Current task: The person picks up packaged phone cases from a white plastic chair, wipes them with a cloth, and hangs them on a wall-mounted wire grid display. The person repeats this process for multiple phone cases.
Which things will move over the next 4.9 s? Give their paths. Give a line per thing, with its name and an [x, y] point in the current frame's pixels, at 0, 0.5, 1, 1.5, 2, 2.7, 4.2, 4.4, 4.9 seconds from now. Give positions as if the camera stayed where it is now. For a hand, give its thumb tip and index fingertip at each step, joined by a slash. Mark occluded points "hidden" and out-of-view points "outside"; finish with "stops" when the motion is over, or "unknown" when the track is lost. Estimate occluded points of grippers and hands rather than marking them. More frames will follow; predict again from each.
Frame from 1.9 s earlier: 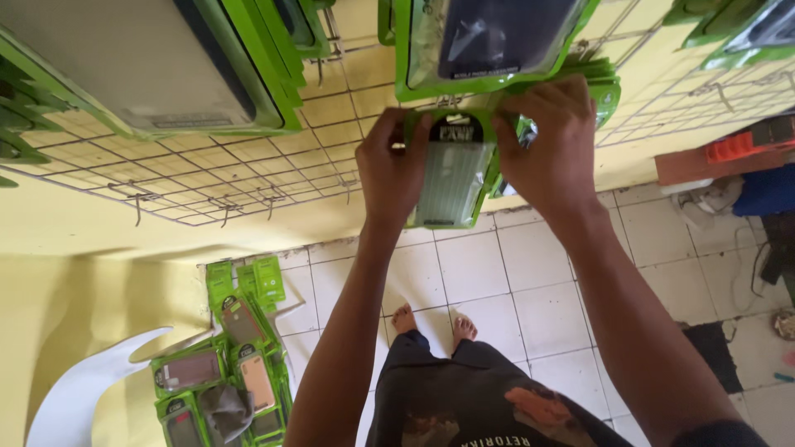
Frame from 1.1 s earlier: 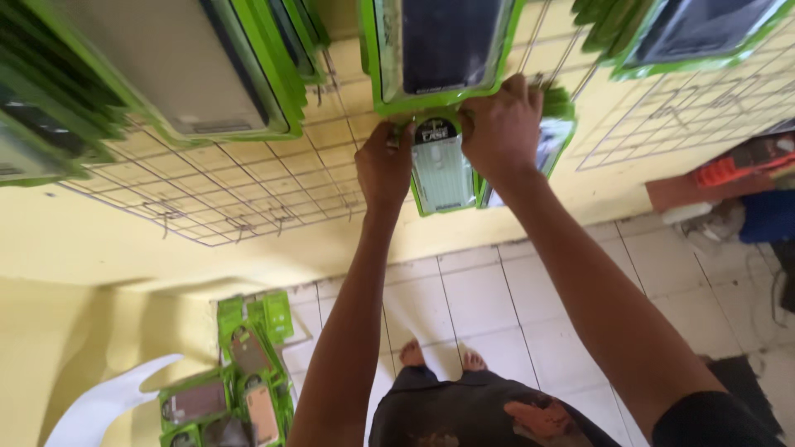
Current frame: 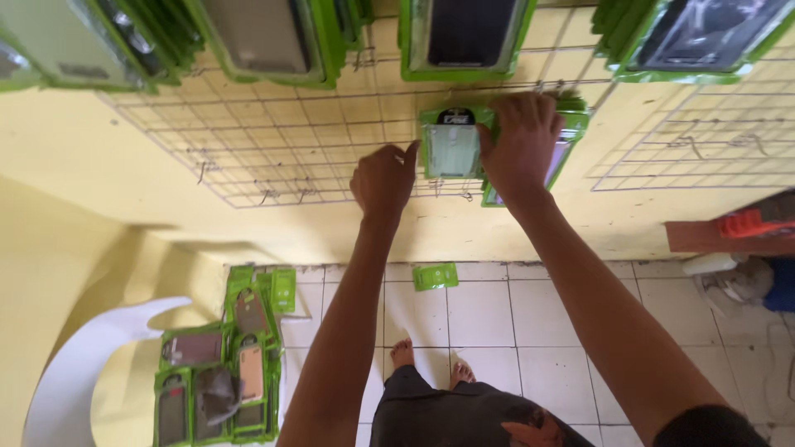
mint phone case in green packaging: [455, 145] [466, 126] hidden hidden hidden hidden hidden hidden hidden
dark gray phone case with red label in green packaging: [173, 411] [173, 411] [173, 411] [173, 411] [173, 411] [183, 399] [87, 435] outside outside
dark gray wiping cloth: [216, 395] [216, 395] [216, 395] [216, 395] [219, 389] [219, 385] outside outside outside
left hand: [417, 145]/[404, 162] [310, 337]/[304, 333] [216, 435]/[207, 435] [207, 395]/[175, 396] [199, 403]/[159, 412] [209, 408]/[176, 411] [96, 435]/[118, 397] outside/[35, 410] outside
right hand: [482, 129]/[494, 108] [394, 274]/[390, 264] [277, 357]/[268, 349] [254, 400]/[229, 379] [260, 386]/[236, 381] [258, 382]/[235, 378] [40, 415]/outside outside outside

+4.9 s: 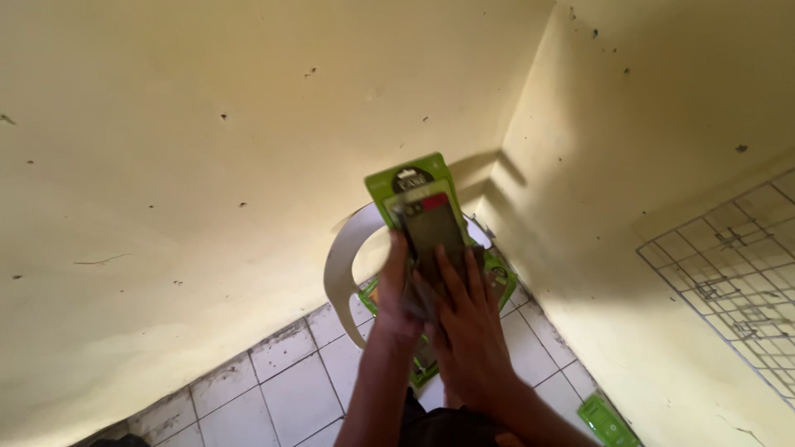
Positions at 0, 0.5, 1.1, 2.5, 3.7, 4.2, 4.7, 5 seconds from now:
dark gray phone case with red label in green packaging: [429, 243] [458, 271] [445, 296] [412, 267] [401, 275] [359, 340] [372, 386] [383, 391]
dark gray wiping cloth: [437, 298] [523, 220] [500, 268] [421, 282] [415, 282] [446, 317] [420, 308] [427, 310]
left hand: [394, 239]/[434, 221] [432, 253]/[449, 233] [417, 268]/[421, 246] [371, 237]/[409, 217] [367, 276]/[398, 262] [330, 328]/[351, 316] [354, 351]/[375, 352] [374, 358]/[392, 361]
right hand: [432, 330]/[423, 285] [522, 254]/[522, 221] [510, 259]/[493, 252] [412, 337]/[409, 294] [428, 334]/[428, 317] [448, 334]/[447, 321] [422, 332]/[422, 308] [439, 381]/[444, 367]

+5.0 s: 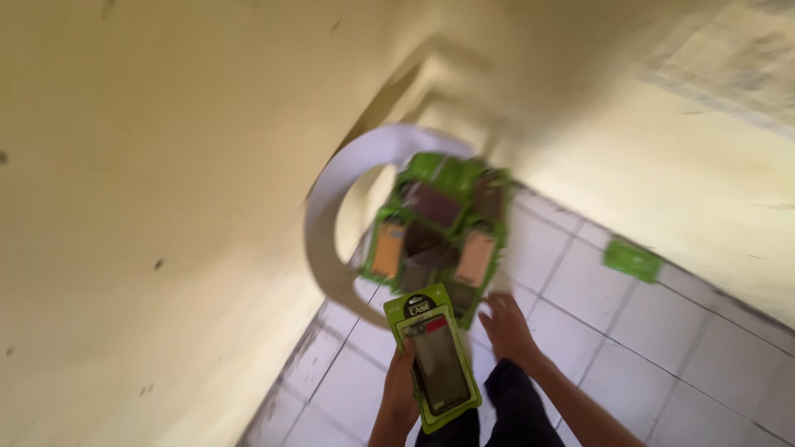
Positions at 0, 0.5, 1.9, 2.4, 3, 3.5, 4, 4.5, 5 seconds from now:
dark gray phone case with red label in green packaging: [434, 358] [644, 356] outside outside outside stops
dark gray wiping cloth: [426, 247] [426, 247] [426, 247] [426, 247] [426, 247] [426, 247] [426, 247] [426, 247] [481, 259]
left hand: [407, 338]/[427, 327] [718, 365]/[719, 364] outside outside outside [565, 340]/[546, 317] [453, 322]/[442, 305] [441, 262]/[432, 241] [449, 248]/[443, 243]
right hand: [483, 312]/[482, 296] outside outside outside outside [767, 300]/[788, 269] [526, 290]/[526, 264] [466, 272]/[460, 253] [474, 259]/[474, 244]

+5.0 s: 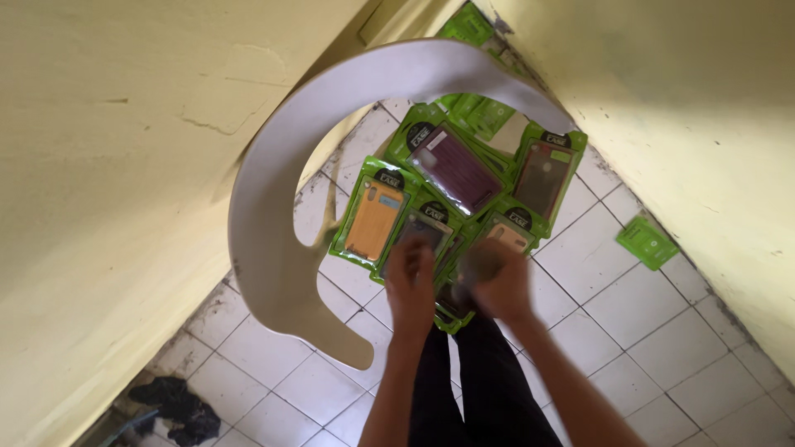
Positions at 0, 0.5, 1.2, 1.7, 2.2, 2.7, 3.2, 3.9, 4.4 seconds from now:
maroon phone case in green packaging: [453, 169] [448, 162] [497, 339] outside outside outside outside outside outside
dark gray wiping cloth: [477, 271] [502, 195] [619, 366] outside outside hidden hidden hidden outside
left hand: [436, 254]/[429, 240] [451, 192]/[418, 183] [472, 333]/[464, 275] outside outside outside outside outside outside
right hand: [468, 273]/[473, 249] [500, 193]/[500, 166] [615, 361]/[623, 303] outside outside unknown

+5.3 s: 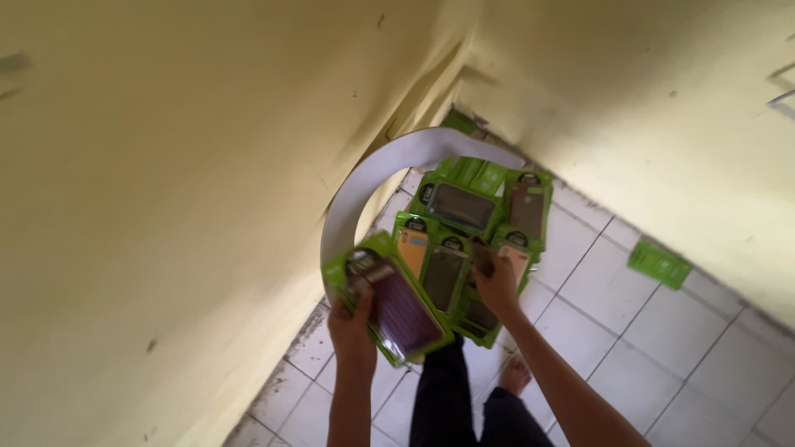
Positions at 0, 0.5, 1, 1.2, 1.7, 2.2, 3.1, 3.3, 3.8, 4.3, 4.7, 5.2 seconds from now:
maroon phone case in green packaging: [390, 302] [432, 321] [605, 326] [716, 377] outside outside outside outside stops
dark gray wiping cloth: [482, 261] [456, 244] [445, 247] [445, 247] [445, 247] [445, 247] [445, 247] [445, 247] [445, 247] [445, 247] [445, 247] [432, 233]
left hand: [368, 293]/[364, 282] [423, 296]/[423, 292] [705, 348]/[694, 332] outside outside outside outside outside outside [493, 441]/[482, 420] [428, 315]/[417, 297] [402, 261]/[382, 241]
right hand: [474, 266]/[487, 250] [463, 271]/[460, 245] [785, 377]/[792, 343] outside outside outside outside outside outside [688, 417]/[709, 384] [488, 291]/[491, 268] [433, 263]/[429, 238]

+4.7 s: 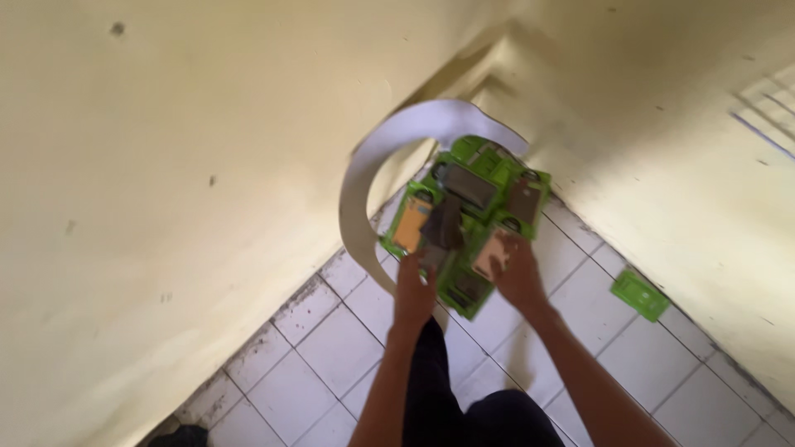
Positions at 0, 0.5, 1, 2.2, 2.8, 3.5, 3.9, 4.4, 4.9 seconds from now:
orange phone case in green packaging: [411, 222] [411, 222] [407, 206] [598, 282] [641, 298] [714, 334] [594, 280] [547, 245] [394, 225]
dark gray wiping cloth: [442, 223] [441, 205] [435, 198] [759, 300] [749, 318] outside [648, 318] [606, 306] [482, 253]
left hand: [430, 268]/[422, 250] [408, 230]/[393, 208] [408, 220]/[398, 209] [567, 242]/[587, 244] [604, 243]/[608, 217] [672, 282]/[714, 272] [545, 232]/[586, 222] [487, 220]/[515, 201] [381, 220]/[381, 215]
right hand: [490, 258]/[496, 237] [438, 237]/[438, 213] [444, 224]/[442, 207] [719, 280]/[712, 249] [728, 306]/[718, 262] outside [598, 348]/[582, 308] [578, 301]/[580, 271] [480, 245]/[485, 239]

